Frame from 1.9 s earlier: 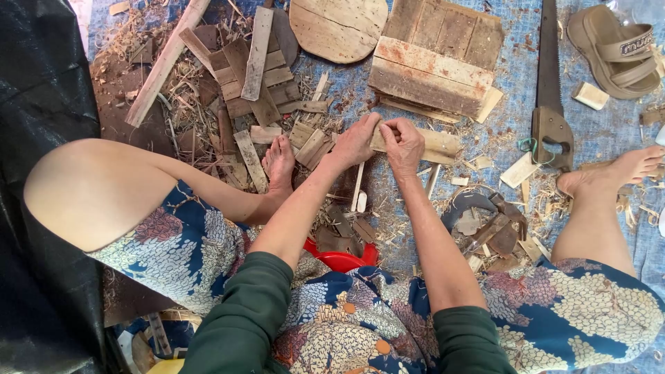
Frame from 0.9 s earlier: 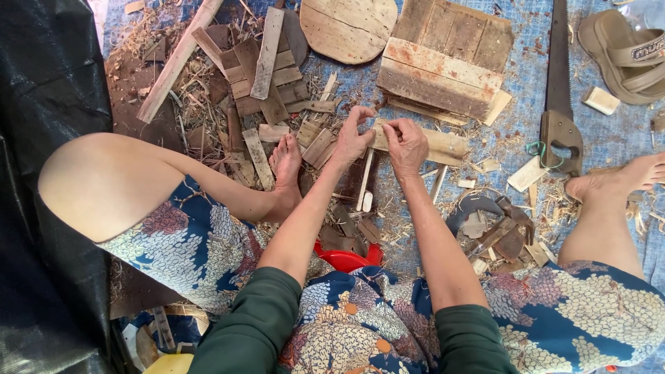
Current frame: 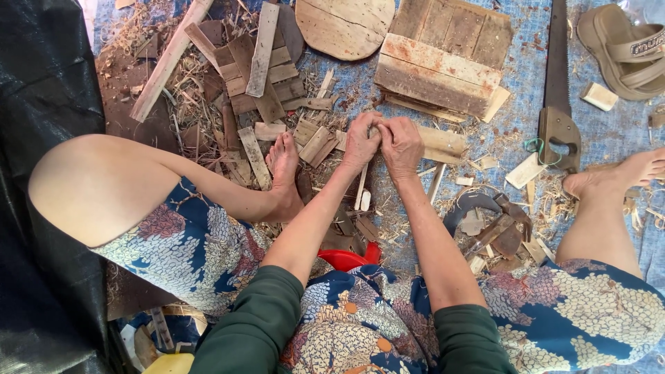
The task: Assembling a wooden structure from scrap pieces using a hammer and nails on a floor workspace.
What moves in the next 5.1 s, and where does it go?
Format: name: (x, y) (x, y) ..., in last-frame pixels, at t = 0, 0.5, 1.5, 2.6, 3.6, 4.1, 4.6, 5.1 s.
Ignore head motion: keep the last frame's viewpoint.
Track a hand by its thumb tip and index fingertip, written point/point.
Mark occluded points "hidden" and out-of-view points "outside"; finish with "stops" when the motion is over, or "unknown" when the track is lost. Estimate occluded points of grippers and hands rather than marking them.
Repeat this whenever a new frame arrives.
claw hammer with wooden handle: (495, 228) (495, 228) (495, 228) (496, 228) (400, 143) stops
small wooden chair-like frame: (424, 149) (424, 149) (421, 146) (419, 145) (398, 145) stops
right hand: (380, 123)/(383, 128) (379, 124)/(383, 129) (542, 151)/(545, 142) (505, 202)/(537, 206) (398, 136)/(406, 124) (402, 133)/(410, 135) (397, 139)/(409, 138) (402, 129)/(410, 129)

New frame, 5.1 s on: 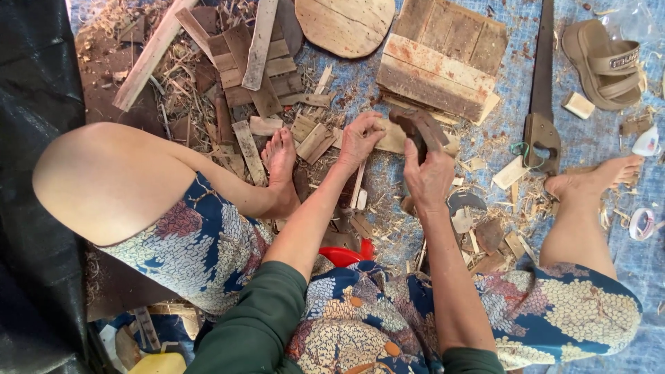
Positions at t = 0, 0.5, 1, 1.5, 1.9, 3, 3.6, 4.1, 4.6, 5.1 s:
claw hammer with wooden handle: (421, 148) (423, 149) (426, 153) (436, 150) (420, 159) (419, 160) (416, 153) (416, 155) (413, 152) (418, 150)
left hand: (385, 135)/(381, 133) (376, 128)/(370, 103) (375, 126)/(380, 116) (372, 127)/(376, 115) (391, 131)/(373, 117) (382, 127)/(372, 119) (381, 137)/(378, 113) (379, 131)/(389, 116) (364, 135)/(362, 105) (368, 133)/(371, 105)
right hand: (410, 133)/(414, 134) (414, 138)/(426, 125) (416, 139)/(421, 131) (420, 137)/(432, 133) (408, 149)/(416, 151) (408, 147)/(417, 149) (408, 146)/(420, 145) (405, 147)/(415, 147) (401, 144)/(410, 158) (410, 136)/(411, 139)

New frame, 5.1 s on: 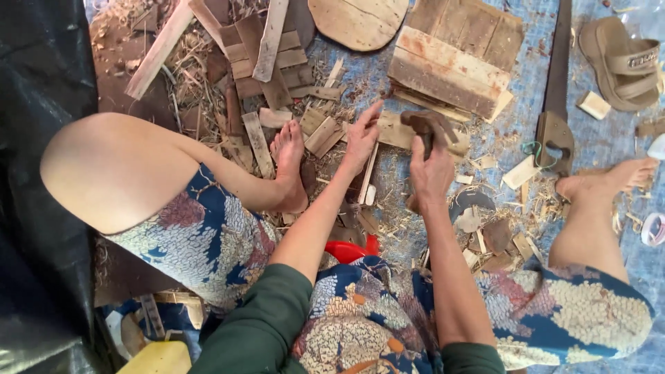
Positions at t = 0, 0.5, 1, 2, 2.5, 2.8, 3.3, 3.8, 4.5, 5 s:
claw hammer with wooden handle: (428, 148) (427, 159) (428, 166) (435, 159) (436, 136) (428, 138) (422, 137) (459, 137) (461, 219) (483, 221)
small wooden chair-like frame: (401, 138) (404, 143) (407, 146) (408, 145) (405, 141) (403, 138) (400, 138) (409, 137) (419, 141) (422, 134)
left hand: (378, 130)/(381, 101) (379, 137)/(385, 105) (400, 128)/(385, 110) (380, 127)/(375, 113) (376, 132)/(379, 121) (375, 129)/(378, 118) (377, 127)/(376, 115) (374, 123)/(372, 112) (379, 152)/(378, 115) (381, 147)/(380, 115)
right hand: (420, 133)/(422, 136) (419, 144)/(417, 150) (432, 146)/(423, 154) (428, 144)/(423, 155) (425, 121)/(413, 101) (415, 132)/(425, 138) (404, 123)/(417, 128) (442, 128)/(452, 135) (482, 183)/(497, 191) (434, 174)/(451, 153)

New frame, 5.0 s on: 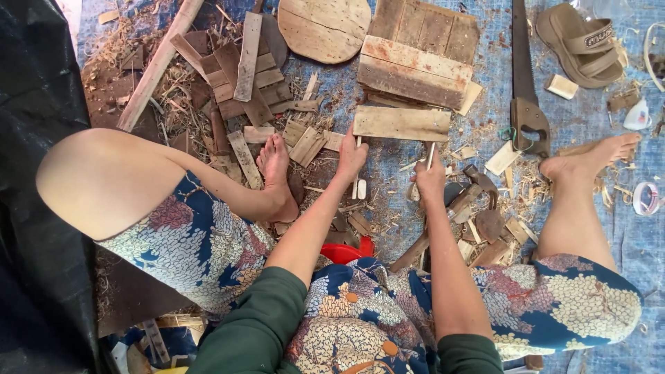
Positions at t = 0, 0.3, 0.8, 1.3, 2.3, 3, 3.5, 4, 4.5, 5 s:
small wooden chair-like frame: (400, 129) (403, 127) (405, 128) (408, 131) (410, 128) (422, 165) (434, 176) (436, 160) (401, 162) (401, 166)
left hand: (364, 147)/(358, 117) (365, 144)/(360, 119) (376, 145)/(355, 114) (372, 162)/(365, 134) (375, 156)/(363, 128) (379, 158)/(371, 134) (394, 165)/(378, 132) (397, 164)/(401, 139) (405, 137)/(400, 139) (408, 148)/(403, 143)
right hand: (418, 166)/(431, 143) (418, 168)/(432, 144) (416, 164)/(440, 150) (418, 180)/(440, 150) (416, 181)/(428, 156) (434, 165)/(446, 148) (451, 162)/(464, 155) (444, 163)/(454, 154) (409, 170)/(416, 158) (403, 171)/(413, 158)

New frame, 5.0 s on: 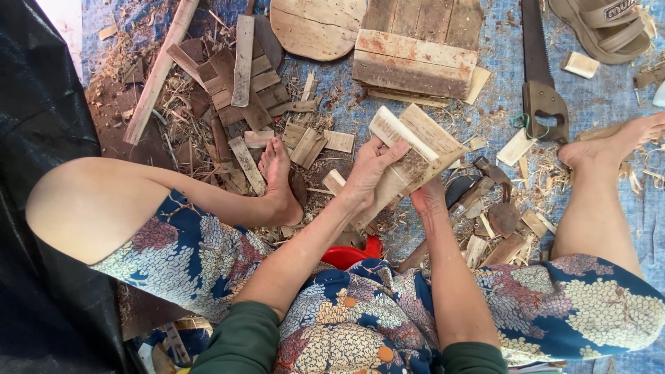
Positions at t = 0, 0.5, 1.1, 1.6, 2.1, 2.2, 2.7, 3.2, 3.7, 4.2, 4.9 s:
claw hammer with wooden handle: (472, 195) (472, 195) (472, 195) (472, 195) (472, 195) (472, 195) (482, 198) (489, 200) (492, 155) (465, 163) (502, 164)
small wooden chair-like frame: (407, 162) (398, 158) (401, 157) (403, 166) (418, 184) (423, 192) (424, 210) (409, 191) (380, 151) stops
left hand: (408, 145)/(404, 139) (408, 144)/(403, 144) (415, 133)/(402, 116) (418, 159)/(414, 139) (380, 152)/(387, 165) (384, 158)/(379, 172) (383, 168)/(384, 177) (386, 164)/(391, 170) (398, 155)/(393, 143) (399, 156)/(390, 138) (382, 130)/(388, 142)
right hand: (412, 166)/(422, 152) (404, 171)/(404, 160) (401, 175)/(400, 171) (411, 187)/(423, 189) (579, 130)/(599, 142) outside/(619, 128) outside/(644, 125) outside/(638, 123) (478, 176)/(494, 155) (465, 167)/(463, 151) (484, 176)/(499, 167)

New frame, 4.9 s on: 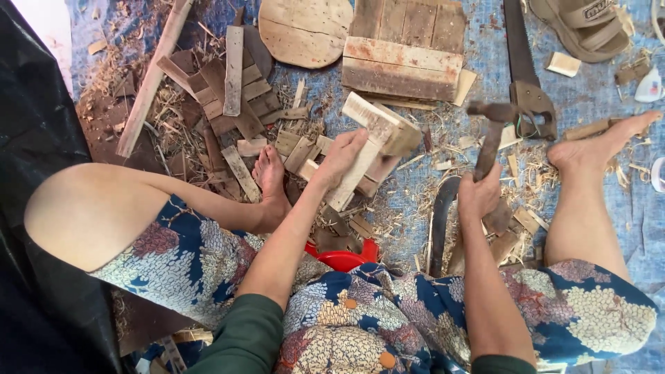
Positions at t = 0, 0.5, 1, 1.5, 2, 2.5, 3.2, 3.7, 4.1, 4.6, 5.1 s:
claw hammer with wooden handle: (485, 161) (478, 184) (487, 172) stops
small wooden chair-like frame: (366, 151) (399, 126) (388, 124) stops
long flat pale wooden slat: (233, 71) (233, 71) (233, 71) (233, 71) (233, 71) (219, 73) (209, 57) (389, 72) (421, 109) (403, 133) (396, 135)
left hand: (368, 133)/(375, 144) (353, 124)/(357, 144) (360, 149)/(345, 127) (357, 147)/(346, 124) (316, 146)/(324, 147) (254, 100)/(239, 97) (225, 78)/(233, 86) (335, 83)/(329, 104) (359, 99)/(369, 110) (351, 119)/(356, 125) (345, 131)/(348, 129)
right hand: (470, 173)/(483, 165) (475, 190)/(492, 188) (408, 163)/(427, 134) (411, 163)/(426, 131) (468, 138)/(472, 140) (475, 131)/(487, 126) (439, 125)/(441, 112) (493, 100)/(493, 91) (470, 112)/(455, 103) (461, 135)/(465, 136) (450, 140)/(454, 137)

